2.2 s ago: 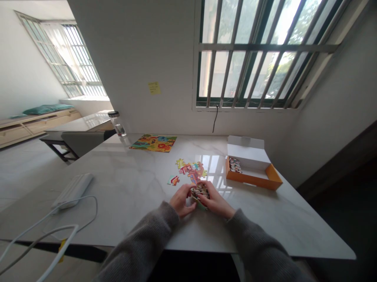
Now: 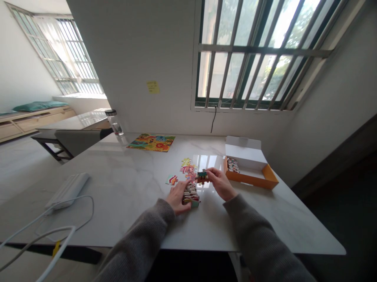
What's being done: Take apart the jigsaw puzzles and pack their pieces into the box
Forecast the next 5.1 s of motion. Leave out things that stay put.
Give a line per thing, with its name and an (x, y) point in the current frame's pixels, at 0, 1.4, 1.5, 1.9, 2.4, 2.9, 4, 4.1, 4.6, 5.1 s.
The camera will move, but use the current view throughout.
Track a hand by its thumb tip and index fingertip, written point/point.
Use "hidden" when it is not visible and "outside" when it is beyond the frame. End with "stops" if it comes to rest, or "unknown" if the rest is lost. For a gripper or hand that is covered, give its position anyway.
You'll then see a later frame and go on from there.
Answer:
stack of puzzle pieces: (190, 194) (191, 194) (191, 194) (190, 194) (191, 193) (191, 194) (199, 196) (201, 194) (202, 190) (198, 193)
red and white puzzle piece: (172, 180) (172, 180) (172, 180) (172, 180) (172, 180) (172, 180) (171, 184) (171, 185) (192, 201) (192, 198)
yellow-green puzzle piece: hidden (201, 180) (201, 178) (203, 175) (202, 186) (194, 201) hidden hidden hidden hidden
left hand: (189, 203)/(192, 180) (188, 204)/(191, 180) (188, 204)/(191, 180) (189, 204)/(191, 180) (189, 204)/(191, 180) (190, 205)/(190, 180) (171, 189)/(172, 177) (172, 187)/(172, 180) (199, 204)/(195, 202) (193, 202)/(188, 203)
right hand: (206, 171)/(205, 173) (199, 185)/(199, 173) (199, 187)/(199, 173) (203, 175)/(207, 179) (203, 187)/(201, 189) (197, 207)/(197, 194) (199, 205)/(195, 186) (200, 203)/(197, 184) (206, 197)/(201, 179) (204, 199)/(196, 183)

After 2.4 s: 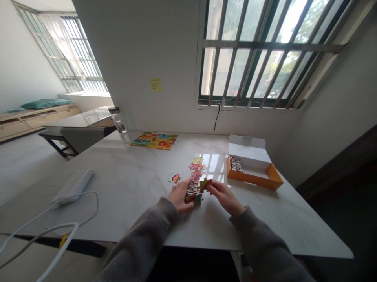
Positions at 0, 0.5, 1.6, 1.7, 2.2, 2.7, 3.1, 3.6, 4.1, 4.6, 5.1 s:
stack of puzzle pieces: (193, 192) (193, 192) (201, 195) (204, 193) (204, 189) (201, 191) (193, 195) stops
red and white puzzle piece: (175, 179) (175, 179) (174, 182) (173, 183) (195, 199) (194, 197) hidden hidden hidden hidden hidden
yellow-green puzzle piece: (205, 185) (197, 199) hidden hidden hidden hidden hidden hidden hidden hidden hidden
pink puzzle piece: hidden hidden hidden hidden hidden hidden hidden (197, 175) (200, 177) (203, 178) (202, 183)
left hand: (191, 202)/(193, 179) (192, 203)/(193, 179) (173, 187)/(175, 176) (174, 185)/(174, 179) (202, 202)/(198, 201) (196, 200)/(191, 201) (199, 206)/(194, 179) (196, 207)/(195, 184) (196, 206)/(196, 185) (196, 206)/(196, 184) (194, 208)/(194, 179)
right hand: (206, 185)/(203, 188) (200, 206)/(199, 192) (201, 204)/(198, 185) (203, 201)/(200, 182) (209, 196)/(204, 178) (207, 198)/(199, 182) (198, 200)/(192, 184) (203, 182)/(196, 182) (201, 182)/(197, 174) (200, 177)/(201, 177) (205, 183)/(205, 184)

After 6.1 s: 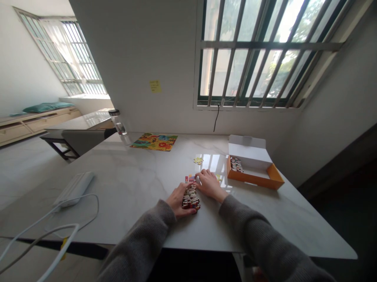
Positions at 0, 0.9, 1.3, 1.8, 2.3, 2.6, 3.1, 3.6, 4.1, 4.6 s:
red and pink puzzle piece: (191, 179) (201, 176) (197, 190) (194, 196) hidden hidden hidden hidden hidden hidden
pink and yellow puzzle piece: (219, 179) (219, 179) (219, 179) (219, 179) (219, 179) (214, 177) (208, 175) (208, 175) (202, 180) (195, 192)
left hand: (194, 211)/(194, 184) (192, 201)/(188, 178) (193, 210)/(188, 177) (192, 208)/(190, 180) (192, 206)/(190, 181) (191, 206)/(191, 181) (192, 205)/(191, 182) (192, 205)/(191, 181) (193, 208)/(191, 180) (192, 214)/(190, 180)
right hand: (194, 183)/(195, 177) (203, 177)/(202, 172) (197, 189)/(199, 191) (197, 194)/(199, 196) (202, 190)/(200, 186) (209, 177)/(209, 174) (207, 176)/(206, 175) (211, 169)/(210, 164) (203, 182)/(201, 177) (201, 192)/(201, 196)

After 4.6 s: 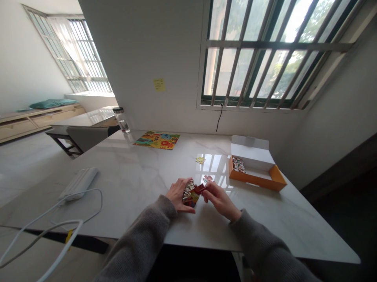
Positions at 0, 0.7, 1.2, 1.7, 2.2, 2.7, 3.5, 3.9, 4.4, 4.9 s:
multicolored puzzle piece: (208, 179) (208, 179) (209, 182) (198, 200) hidden hidden hidden hidden hidden hidden
yellow puzzle piece: (200, 160) (200, 160) (200, 160) (200, 160) (200, 160) (200, 159) (205, 189) (195, 200) hidden hidden
left hand: (193, 213)/(193, 179) (191, 204)/(190, 179) (194, 205)/(193, 178) (194, 212)/(191, 177) (193, 205)/(192, 179) (193, 206)/(192, 179) (194, 210)/(191, 178) (195, 207)/(191, 178) stops
right hand: (203, 191)/(203, 195) (207, 186)/(207, 188) (210, 187)/(213, 183) (203, 197)/(201, 196) (203, 178)/(200, 175) (201, 163)/(205, 161) (208, 189)/(208, 192) (201, 205)/(202, 202) (199, 185)/(197, 175) (195, 203)/(192, 179)

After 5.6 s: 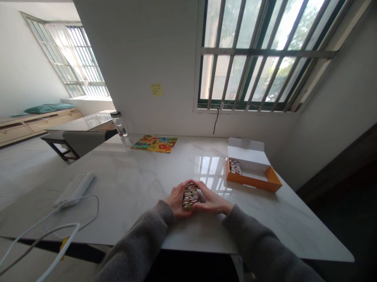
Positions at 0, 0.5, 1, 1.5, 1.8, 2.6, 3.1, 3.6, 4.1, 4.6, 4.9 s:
stack of puzzle pieces: (191, 196) (191, 195) (186, 193) (201, 195) (215, 167) (214, 173) (213, 174) (224, 163) stops
orange cardboard box: (252, 175) (249, 175) (215, 177) (217, 177) (218, 176) (215, 176) (215, 176) (217, 176) (223, 170) (227, 165) (227, 165)
left hand: (192, 212)/(190, 180) (193, 210)/(189, 179) (190, 209)/(182, 176) (203, 214)/(196, 175) (204, 186)/(198, 162) (195, 178)/(198, 176) (195, 179)/(198, 176) (195, 178)/(198, 175) (187, 173)/(189, 169) (171, 154)/(169, 152) (170, 152)/(168, 150)
right hand: (195, 203)/(192, 179) (219, 176)/(218, 171) (194, 191)/(187, 181) (202, 214)/(194, 180) (215, 177)/(213, 157) (215, 183)/(210, 165) (215, 173)/(212, 164) (212, 187)/(207, 180) (219, 177)/(218, 178) (223, 172)/(221, 173) (223, 172)/(221, 171)

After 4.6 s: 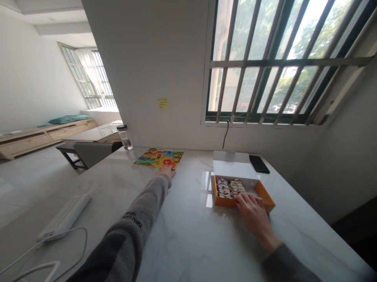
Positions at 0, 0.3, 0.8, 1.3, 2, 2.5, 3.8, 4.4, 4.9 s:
assembled animal jigsaw puzzle: (159, 159) (160, 158) (160, 158) (160, 157) (160, 158) (166, 170) (168, 200) stops
left hand: (175, 172)/(173, 170) (174, 170)/(173, 166) (173, 170)/(176, 167) (171, 169)/(176, 169) (172, 173)/(173, 171) (175, 189)/(176, 189) (187, 217)/(188, 217) (187, 230)/(189, 213) (187, 214)/(189, 213)
right hand: (238, 202)/(235, 202) (238, 202)/(234, 200) (232, 208)/(226, 202) (230, 212)/(224, 207) (229, 215)/(223, 210) (225, 221)/(218, 215) (200, 232)/(195, 218) (196, 227)/(188, 219) (196, 219)/(190, 215)

